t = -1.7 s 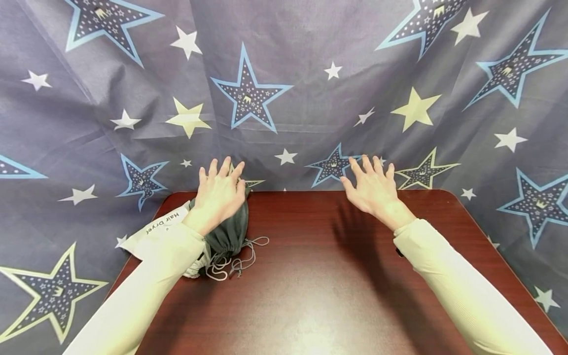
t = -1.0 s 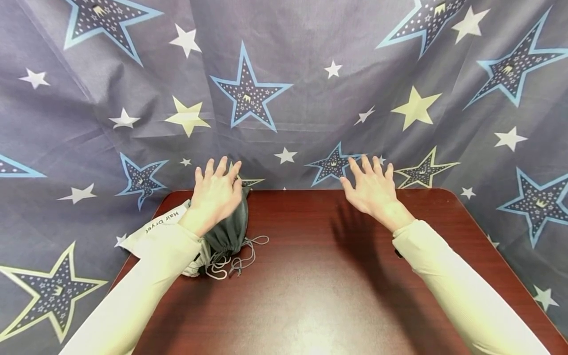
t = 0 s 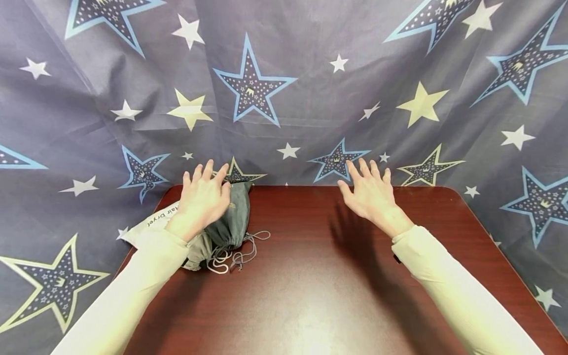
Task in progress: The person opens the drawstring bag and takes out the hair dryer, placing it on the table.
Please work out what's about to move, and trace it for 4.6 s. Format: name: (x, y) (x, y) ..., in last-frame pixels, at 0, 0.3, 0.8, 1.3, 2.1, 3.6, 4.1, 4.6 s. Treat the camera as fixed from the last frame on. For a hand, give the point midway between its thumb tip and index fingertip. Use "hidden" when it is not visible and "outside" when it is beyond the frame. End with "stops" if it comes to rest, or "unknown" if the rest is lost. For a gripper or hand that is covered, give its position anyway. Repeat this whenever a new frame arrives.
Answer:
left hand: (221, 173) (217, 177) (214, 188) (219, 205) (226, 223) (232, 231) (237, 232) (241, 233)

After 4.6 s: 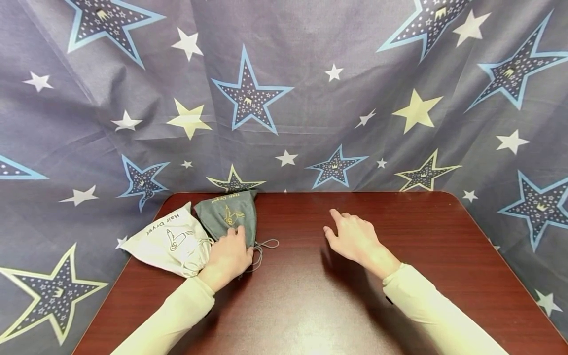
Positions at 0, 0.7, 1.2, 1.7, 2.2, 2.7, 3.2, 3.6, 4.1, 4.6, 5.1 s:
dark gray drawstring bag with yellow hair dryer print: (232, 220) (238, 221) (243, 220) (248, 220) (254, 220) (258, 221) (265, 221) (269, 222) (274, 222) (279, 222) (281, 224)
left hand: (240, 240) (248, 243) (253, 243) (258, 244) (263, 244) (267, 245) (274, 246) (279, 246) (286, 244) (291, 246) (294, 247)
right hand: (322, 218) (319, 221) (318, 223) (316, 225) (314, 227) (312, 229) (309, 234) (307, 236) (304, 237) (303, 239) (301, 241)

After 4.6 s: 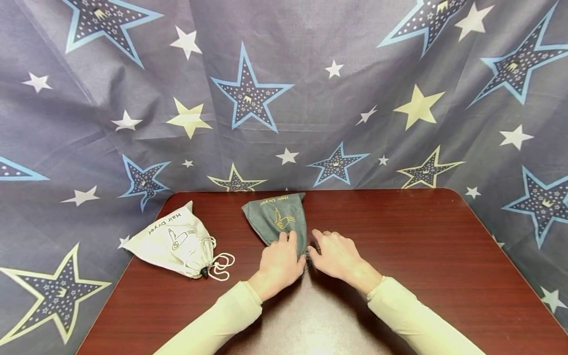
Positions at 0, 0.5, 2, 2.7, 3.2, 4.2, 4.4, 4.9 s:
left hand: (292, 244) (295, 246) (279, 255) (276, 254) (273, 251) (270, 256) (275, 254) (279, 255)
right hand: (304, 237) (302, 240) (300, 256) (305, 257) (311, 257) (308, 255) (302, 254) (297, 257)

